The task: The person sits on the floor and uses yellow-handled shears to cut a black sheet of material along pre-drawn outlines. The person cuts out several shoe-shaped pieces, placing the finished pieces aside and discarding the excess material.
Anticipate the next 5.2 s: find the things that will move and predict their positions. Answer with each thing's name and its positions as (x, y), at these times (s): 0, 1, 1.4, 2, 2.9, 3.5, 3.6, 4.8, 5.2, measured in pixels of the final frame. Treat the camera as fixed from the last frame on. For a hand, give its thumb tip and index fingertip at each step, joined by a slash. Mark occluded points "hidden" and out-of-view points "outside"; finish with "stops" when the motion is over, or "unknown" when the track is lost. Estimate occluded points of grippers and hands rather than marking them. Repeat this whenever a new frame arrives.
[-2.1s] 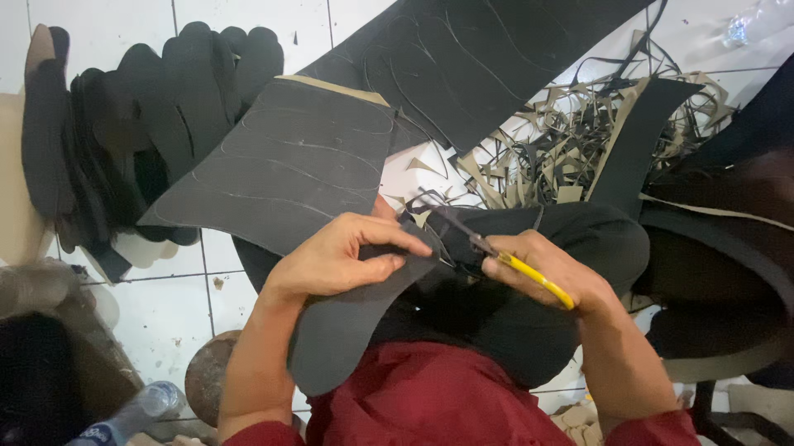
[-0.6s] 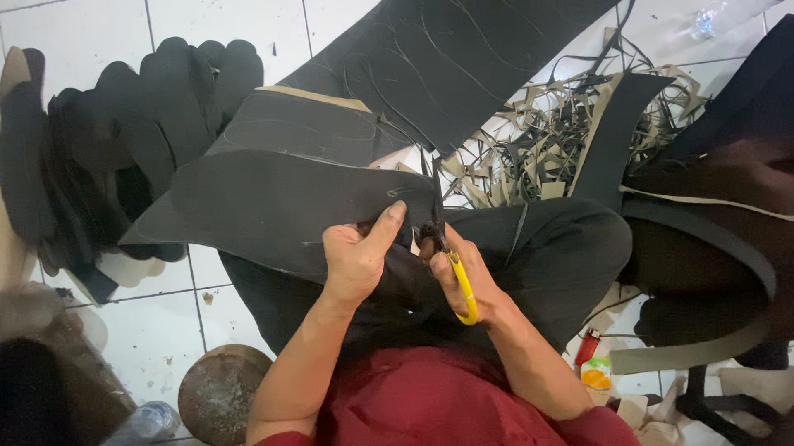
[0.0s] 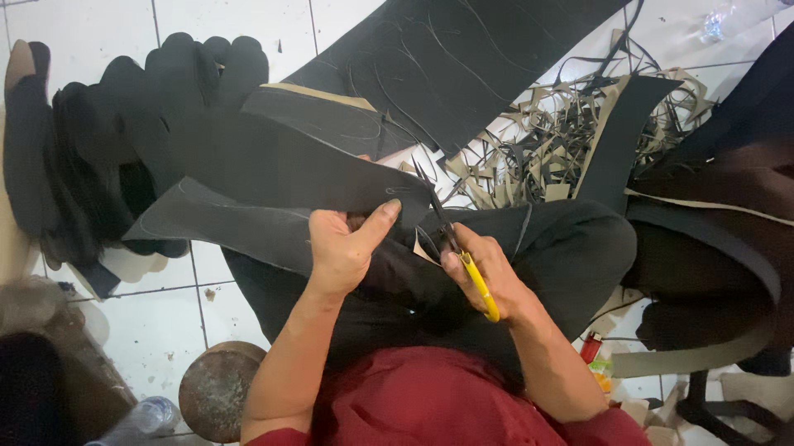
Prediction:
yellow-handled shears: (458, 248) (476, 258) (468, 262) (462, 264) (460, 231) (455, 235) (460, 236) (400, 335) (372, 318)
black shoe-shaped piece: (298, 167) (292, 155) (303, 163) (317, 162) (56, 129) (66, 192) stops
small black sheet with drawn outlines: (261, 211) (261, 211) (261, 211) (261, 211) (261, 211) (257, 196) (277, 188) (276, 210) (266, 216)
left hand: (398, 204)/(386, 177) (388, 218)/(373, 174) (387, 223)/(376, 182) (396, 239)/(388, 195) (34, 206)/outside (296, 249)/(265, 222) (303, 242)/(281, 212) (297, 274)/(250, 236) (300, 282)/(250, 246)
right hand: (450, 251)/(447, 261) (465, 263)/(472, 273) (457, 274)/(468, 282) (453, 273)/(462, 282) (451, 231)/(449, 256) (434, 246)/(440, 253) (441, 249)/(446, 254) (400, 352)/(410, 354) (366, 335)/(379, 345)

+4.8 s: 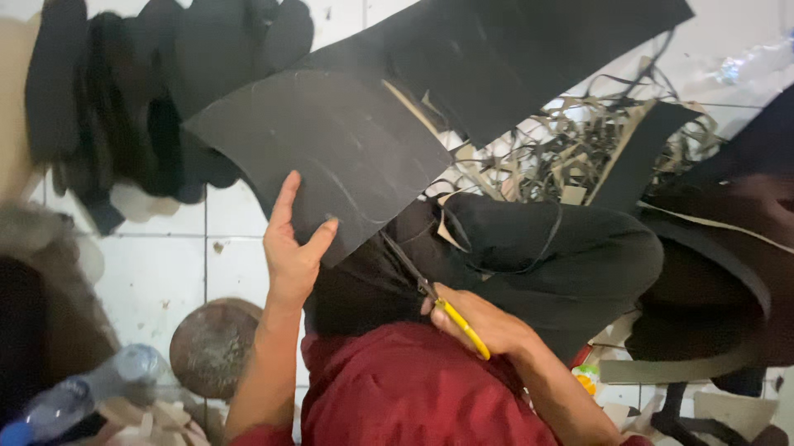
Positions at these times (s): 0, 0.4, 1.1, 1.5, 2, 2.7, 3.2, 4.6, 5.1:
yellow-handled shears: (432, 295) (403, 277) (405, 281) (405, 279) (395, 277) (398, 276) (385, 273) (373, 270) (370, 269)
small black sheet with drawn outlines: (329, 155) (320, 159) (327, 170) (328, 174) (325, 177) (328, 187) (323, 186) (324, 181) (327, 177)
left hand: (336, 224)/(296, 178) (338, 231)/(295, 188) (318, 230)/(288, 181) (322, 238)/(292, 188) (321, 246)/(296, 196) (317, 250)/(295, 200) (305, 241)/(283, 190) (289, 239)/(254, 185) (283, 229)/(243, 182)
right hand: (432, 309)/(437, 315) (398, 291)/(404, 305) (404, 295)/(417, 310) (400, 289)/(408, 304) (393, 292)/(407, 315) (386, 286)/(408, 304) (382, 282)/(397, 312) (364, 277)/(374, 285) (376, 289)/(370, 285)

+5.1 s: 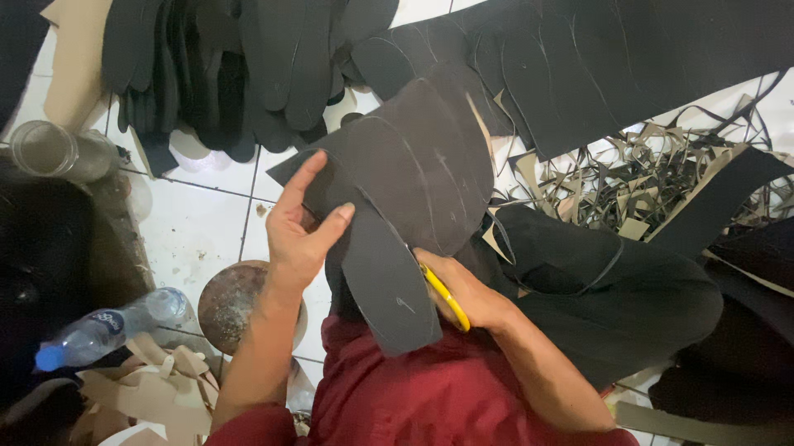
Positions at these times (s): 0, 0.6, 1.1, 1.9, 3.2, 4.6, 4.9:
yellow-handled shears: (423, 269) (417, 264) (410, 251) (487, 281) (500, 262) (524, 276) (517, 249)
small black sheet with drawn outlines: (403, 167) (406, 166) (417, 164) (503, 148) (540, 145) stops
black shoe-shaped piece: (370, 258) (373, 262) (373, 270) (457, 270) (465, 288) (419, 275) (378, 186)
left hand: (347, 211)/(318, 156) (355, 221)/(327, 165) (361, 234)/(341, 177) (456, 233)/(448, 194) (481, 247)/(490, 211) (447, 252)/(476, 211) (404, 220)/(421, 169)
right hand: (426, 290)/(421, 285) (401, 281)/(410, 282) (397, 260)/(406, 273) (462, 312)/(446, 267) (484, 271)/(479, 257) (508, 278)/(515, 289) (507, 249)/(492, 264)

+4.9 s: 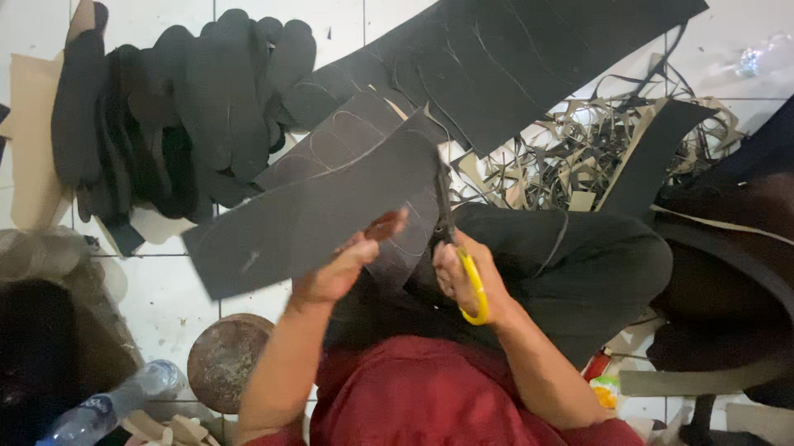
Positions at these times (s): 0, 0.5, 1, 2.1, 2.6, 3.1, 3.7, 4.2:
yellow-handled shears: (455, 245) (450, 252) (458, 253) (444, 251) (457, 247) (466, 253) (463, 265) (460, 260)
black shoe-shaped piece: (316, 217) (316, 231) (319, 226) (338, 144) (352, 142) (345, 118) (360, 127) (365, 123)
left hand: (347, 243)/(356, 192) (404, 216)/(391, 197) (406, 208)/(389, 185) (419, 198)/(386, 175) (423, 207)/(396, 172) (408, 212)/(386, 163) (380, 192)/(381, 163) (409, 208)/(388, 150)
right hand: (444, 248)/(437, 265) (438, 261)/(430, 260) (449, 252)/(435, 258) (435, 262)/(424, 258) (450, 250)/(432, 251) (458, 255)/(453, 267) (451, 270)/(458, 281) (453, 265)/(450, 271)

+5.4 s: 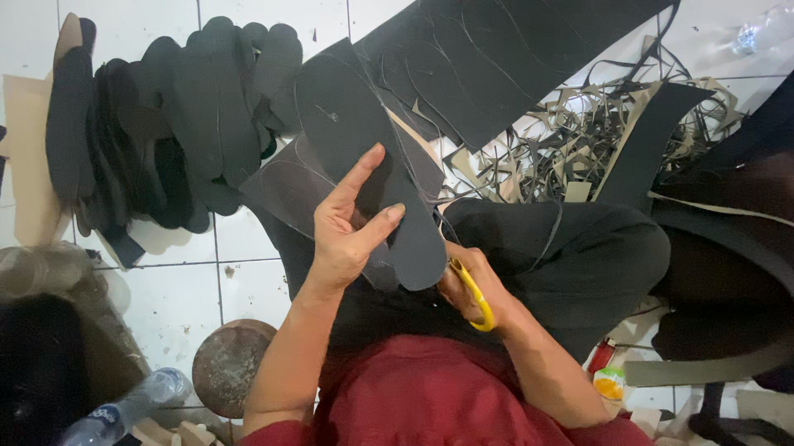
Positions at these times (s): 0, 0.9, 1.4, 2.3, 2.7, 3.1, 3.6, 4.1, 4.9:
yellow-handled shears: (455, 265) (466, 287) (461, 248) (446, 258) (453, 252) (460, 251) (462, 245) (471, 246) (485, 250)
black shoe-shaped piece: (372, 167) (392, 197) (410, 221) (395, 231) (405, 235) (412, 245) (411, 255) (401, 263) (370, 245)
left hand: (403, 212)/(375, 154) (400, 211)/(375, 159) (418, 234)/(405, 181) (396, 200)/(373, 162) (413, 209)/(391, 167) (419, 220)/(397, 174) (423, 231)/(414, 187) (418, 240)/(417, 197) (398, 247)/(406, 212)
right hand: (434, 268)/(440, 282) (433, 271)/(429, 266) (449, 245)/(431, 243) (438, 270)/(442, 271) (449, 264)/(442, 259) (451, 254)/(443, 261) (450, 260)/(454, 251) (459, 249)/(456, 256) (470, 251)/(477, 263)

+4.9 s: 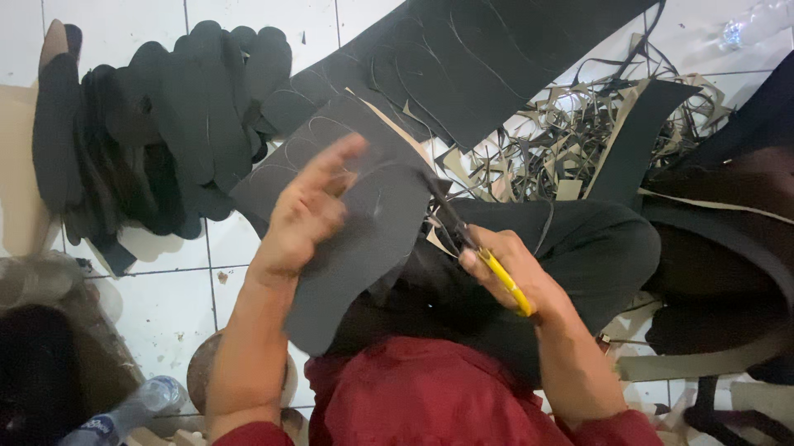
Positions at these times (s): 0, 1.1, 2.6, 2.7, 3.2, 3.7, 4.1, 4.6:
yellow-handled shears: (478, 250) (458, 244) (452, 244) (455, 245) (458, 248) (461, 243) (469, 247) (489, 206)
black shoe-shaped piece: (362, 248) (309, 214) (298, 141) (302, 136) (308, 122) (330, 127) (332, 126) (336, 130)
left hand: (390, 249)/(398, 213) (394, 201)/(384, 179) (408, 203)/(376, 166) (406, 203)/(376, 166) (401, 203)/(374, 158) (407, 215)/(386, 169) (405, 222)/(387, 175) (388, 213)/(379, 180)
right hand: (463, 252)/(470, 263) (449, 249)/(437, 258) (437, 250)/(434, 241) (447, 247)/(431, 248) (452, 251)/(449, 263) (455, 244)/(444, 255) (457, 246)/(458, 262) (484, 205)/(476, 231)

